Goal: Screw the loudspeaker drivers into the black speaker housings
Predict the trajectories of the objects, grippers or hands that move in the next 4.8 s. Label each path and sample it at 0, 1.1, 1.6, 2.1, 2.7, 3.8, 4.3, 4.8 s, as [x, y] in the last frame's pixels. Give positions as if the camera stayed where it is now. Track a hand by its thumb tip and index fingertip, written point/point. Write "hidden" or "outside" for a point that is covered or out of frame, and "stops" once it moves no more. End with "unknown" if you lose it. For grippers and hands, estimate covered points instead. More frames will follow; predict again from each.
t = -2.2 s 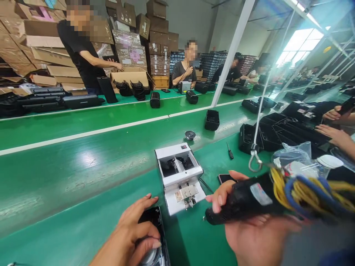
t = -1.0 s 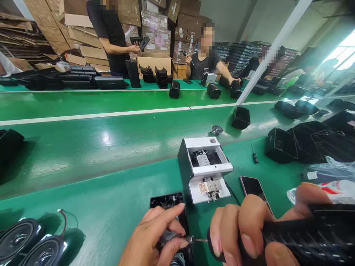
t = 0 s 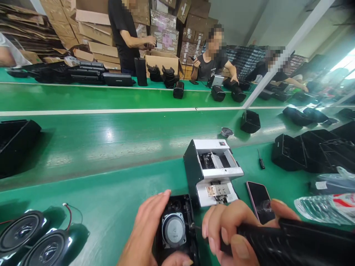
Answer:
black electric screwdriver: [288, 244] hidden [264, 218] [273, 232] [260, 223] [270, 235] [286, 246] [292, 260]
black speaker housing with two drivers: [176, 236] hidden [168, 222] [168, 222] [177, 230] [179, 239] [178, 242] [180, 245]

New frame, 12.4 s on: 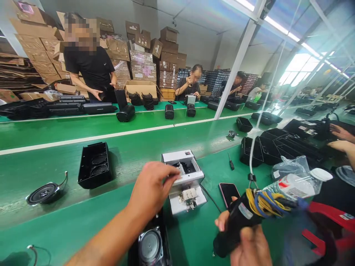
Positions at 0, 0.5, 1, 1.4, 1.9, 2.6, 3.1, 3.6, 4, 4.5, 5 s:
black electric screwdriver: [241, 218] [256, 208] [245, 211] [215, 186] [198, 207] [193, 201] [192, 203] [190, 206] [246, 193] [233, 181] [206, 232]
black speaker housing with two drivers: [149, 245] [149, 245] [152, 250] [153, 251] [155, 251] [156, 251] [156, 253] [151, 245] [150, 244] [151, 250] [154, 255]
left hand: [177, 175]/[180, 177] [140, 207]/[143, 198] [139, 226]/[142, 206] [139, 229]/[143, 207] [139, 230]/[145, 210] [140, 231]/[146, 212] [140, 232]/[146, 212] [142, 230]/[141, 207] [138, 226]/[137, 204] [138, 230]/[138, 205] [141, 237]/[141, 207]
right hand: [250, 225]/[237, 207] [221, 205]/[232, 183] [219, 194]/[236, 184] [192, 190]/[207, 172] [176, 204]/[199, 177] [165, 206]/[181, 183] unknown

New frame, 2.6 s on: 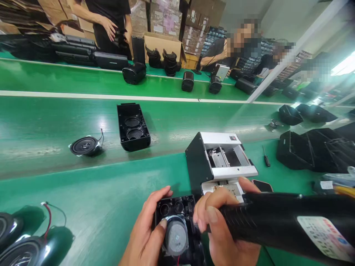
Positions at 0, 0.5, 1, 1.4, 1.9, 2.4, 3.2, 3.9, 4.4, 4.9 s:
black electric screwdriver: [280, 220] [280, 225] [280, 229] outside outside outside outside outside hidden outside
black speaker housing with two drivers: [179, 238] [179, 240] [174, 231] [173, 231] [174, 237] [176, 243] [176, 248] [176, 248] [175, 233] [173, 242]
left hand: [161, 214]/[165, 191] [161, 214]/[166, 191] [164, 214]/[160, 185] [159, 208]/[157, 181] [159, 212]/[158, 183] [161, 219]/[160, 185] [161, 220]/[162, 187] [161, 217]/[161, 184] [156, 204]/[151, 175] [156, 209]/[150, 175]

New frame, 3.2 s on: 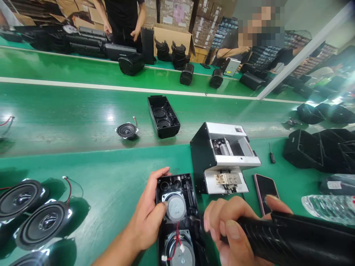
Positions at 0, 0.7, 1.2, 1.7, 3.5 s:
black electric screwdriver: [288, 241] outside hidden outside outside
black speaker housing with two drivers: [177, 223] [178, 223] [175, 209] [174, 218] [173, 207]
left hand: [165, 200]/[167, 172] [165, 197]/[166, 169] [161, 185]/[157, 160] [160, 190]/[156, 160] [160, 185]/[155, 159]

